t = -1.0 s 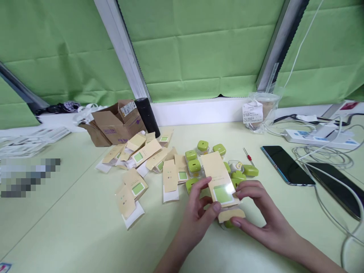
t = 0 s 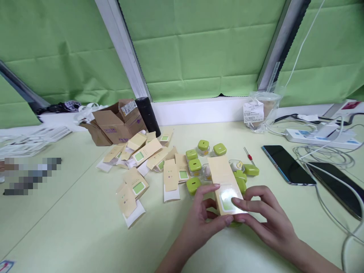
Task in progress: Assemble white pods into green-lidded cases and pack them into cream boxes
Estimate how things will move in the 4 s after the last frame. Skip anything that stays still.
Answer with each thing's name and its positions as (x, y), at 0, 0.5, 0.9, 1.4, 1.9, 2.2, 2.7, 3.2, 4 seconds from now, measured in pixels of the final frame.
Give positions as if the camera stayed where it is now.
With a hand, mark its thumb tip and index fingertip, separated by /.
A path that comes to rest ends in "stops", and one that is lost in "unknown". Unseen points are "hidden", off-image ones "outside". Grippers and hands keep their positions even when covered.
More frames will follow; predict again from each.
cream box with green print: (227, 193) (210, 204) (217, 229) (218, 233) (226, 245) (224, 239) (226, 238) (222, 229) (221, 233)
green-lidded case with yellow loop: (231, 221) (231, 220) (237, 205) (227, 209) (224, 231) (221, 234) hidden hidden hidden
left hand: (230, 220)/(216, 190) (206, 223)/(197, 189) (210, 247)/(206, 222) (219, 254)/(208, 228) (217, 253)/(208, 228) (217, 253)/(208, 224) (215, 256)/(218, 219) (217, 253)/(207, 221) (221, 255)/(208, 215)
right hand: (241, 213)/(234, 203) (235, 232)/(219, 214) (241, 218)/(228, 191) (227, 229)/(214, 196) (232, 253)/(213, 222) (233, 235)/(214, 213) (248, 261)/(224, 217) (228, 230)/(215, 206) (225, 228)/(213, 219)

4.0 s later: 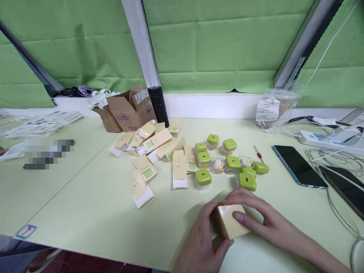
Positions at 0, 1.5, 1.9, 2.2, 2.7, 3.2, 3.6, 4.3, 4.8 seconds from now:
cream box with green print: (230, 221) (233, 124) (233, 127) stops
green case lid: (247, 180) (247, 180) (247, 180) (247, 178) (226, 210) (234, 204) (206, 195) (223, 197) (224, 198)
clear plastic case base: (244, 193) (244, 193) (244, 193) (244, 187) (223, 222) (227, 217) (230, 220) stops
small yellow loop: hidden hidden hidden hidden hidden (229, 217) (232, 213) (227, 195) hidden
right hand: (236, 216)/(223, 207) (235, 119)/(233, 113) (226, 125)/(230, 111) (248, 187)/(242, 172) (228, 228)/(226, 207) (237, 203)/(234, 198) (235, 217)/(228, 211) (239, 201)/(228, 199) (231, 201)/(221, 199)

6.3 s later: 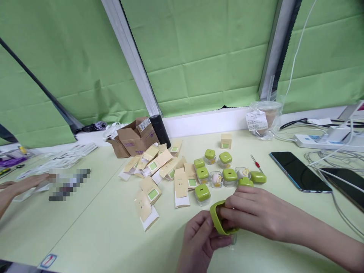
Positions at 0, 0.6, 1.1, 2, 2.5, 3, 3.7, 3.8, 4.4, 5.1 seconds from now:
green case lid: (222, 218) (222, 240) (228, 259) (199, 212) (208, 222) (209, 219) (227, 203) (227, 205) (226, 205) (235, 211)
clear plastic case base: (231, 240) (231, 240) (231, 240) (231, 240) (223, 229) (234, 218) stops
white pod: (225, 231) (225, 231) (225, 231) (225, 231) (224, 224) (230, 204) (240, 203) (238, 204) (233, 214) (238, 218)
small yellow loop: hidden (223, 236) (223, 247) hidden hidden hidden hidden hidden hidden hidden
left hand: (215, 217)/(221, 216) (224, 232)/(223, 232) (219, 244)/(221, 242) (192, 211)/(196, 207) (197, 218)/(203, 211) (199, 217)/(203, 210) (220, 202)/(221, 192) (220, 203)/(222, 193) (234, 207)/(226, 198) (237, 212)/(237, 206)
right hand: (232, 220)/(222, 219) outside/(204, 216) outside/(208, 239) (230, 234)/(223, 228) (228, 231)/(220, 225) (239, 204)/(231, 196) (246, 206)/(240, 197) (244, 206)/(237, 198) (239, 222)/(240, 211) (245, 228)/(245, 216)

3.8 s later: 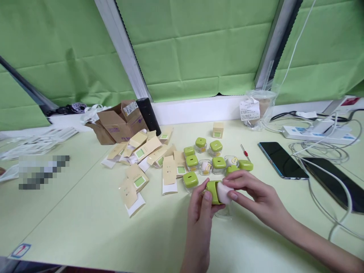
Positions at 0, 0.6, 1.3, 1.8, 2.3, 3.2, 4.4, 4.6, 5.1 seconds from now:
green case lid: (213, 193) (212, 193) (220, 199) (217, 214) (219, 219) (220, 220) (219, 217) (225, 223) (225, 221)
white pod: (224, 193) (218, 202) (223, 206) (217, 222) (224, 231) (225, 231) (223, 227) (230, 233) (231, 232)
left hand: (206, 191)/(209, 181) (220, 195)/(212, 186) (223, 200)/(222, 194) (233, 219)/(224, 211) (241, 233)/(226, 215) (245, 234)/(223, 218) (232, 219)/(223, 215) (240, 226)/(225, 220) (245, 222)/(226, 215)
right hand: (230, 194)/(224, 186) (224, 209)/(226, 199) (229, 214)/(230, 204) (237, 226)/(218, 210) (240, 230)/(223, 218) (234, 236)/(217, 208) (240, 222)/(221, 203) (245, 225)/(223, 206) (246, 222)/(226, 205)

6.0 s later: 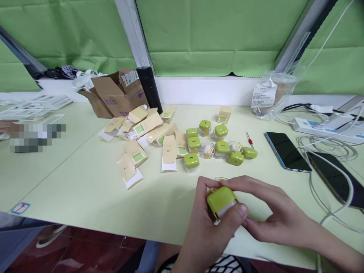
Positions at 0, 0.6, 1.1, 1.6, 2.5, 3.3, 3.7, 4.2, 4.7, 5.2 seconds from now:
green case lid: (221, 200) (235, 161) (219, 184) (223, 189) (225, 198) (225, 182) (242, 167) (235, 175) (224, 174) (215, 188)
clear plastic case base: (221, 182) (221, 182) (221, 182) (221, 182) (221, 182) (221, 188) (221, 190) (213, 184) (217, 191) (211, 196)
white pod: (226, 210) (240, 167) (227, 184) (233, 199) (236, 206) (243, 183) (246, 174) (238, 184) hidden hidden
small yellow loop: hidden hidden hidden hidden hidden (226, 173) (235, 159) (233, 164) (223, 165) (216, 185)
left hand: (244, 205)/(222, 193) (217, 188)/(208, 174) (226, 193)/(221, 168) (226, 197)/(222, 188) (236, 215)/(228, 192) (218, 200)/(204, 164) (219, 200)/(219, 181) (214, 193)/(207, 175) (216, 204)/(213, 182) (213, 202)/(210, 182)
right hand: (239, 210)/(224, 186) (244, 162)/(237, 156) (230, 200)/(221, 174) (232, 212)/(223, 193) (238, 214)/(226, 199) (229, 194)/(222, 173) (248, 159)/(228, 158) (238, 171)/(232, 164) (225, 176)/(217, 165) (218, 202)/(214, 187)

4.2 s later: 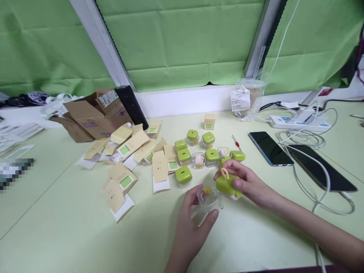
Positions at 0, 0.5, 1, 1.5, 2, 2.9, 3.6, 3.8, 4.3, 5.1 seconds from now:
green case lid: (228, 186) (217, 186) (211, 203) (188, 197) (176, 180) (173, 181) (208, 197) stops
clear plastic case base: (209, 198) (215, 205) (209, 212) (188, 205) (176, 188) (173, 188) (204, 206) (204, 206) (204, 206) hidden
small yellow loop: (225, 174) (215, 176) (213, 198) (188, 195) (176, 180) hidden (208, 194) (208, 194) (208, 194) hidden
cream box with green print: (121, 187) (121, 187) (121, 187) (121, 187) (121, 187) (118, 191) (133, 188) (157, 174) (184, 150) (184, 187)
left hand: (211, 209)/(202, 189) (215, 219)/(209, 195) (213, 217)/(206, 196) (186, 209)/(185, 190) (173, 192)/(171, 179) (111, 212)/(100, 201) (130, 198)/(111, 188) (151, 193)/(134, 172) (177, 150)/(167, 137) (177, 191)/(179, 174)
right hand: (230, 183)/(224, 174) (219, 189)/(209, 178) (217, 218)/(210, 202) (226, 171)/(218, 163) (227, 161)/(222, 151) (182, 193)/(160, 178) (213, 221)/(198, 182) (204, 198)/(192, 160) (215, 196)/(201, 175) (210, 222)/(196, 209)

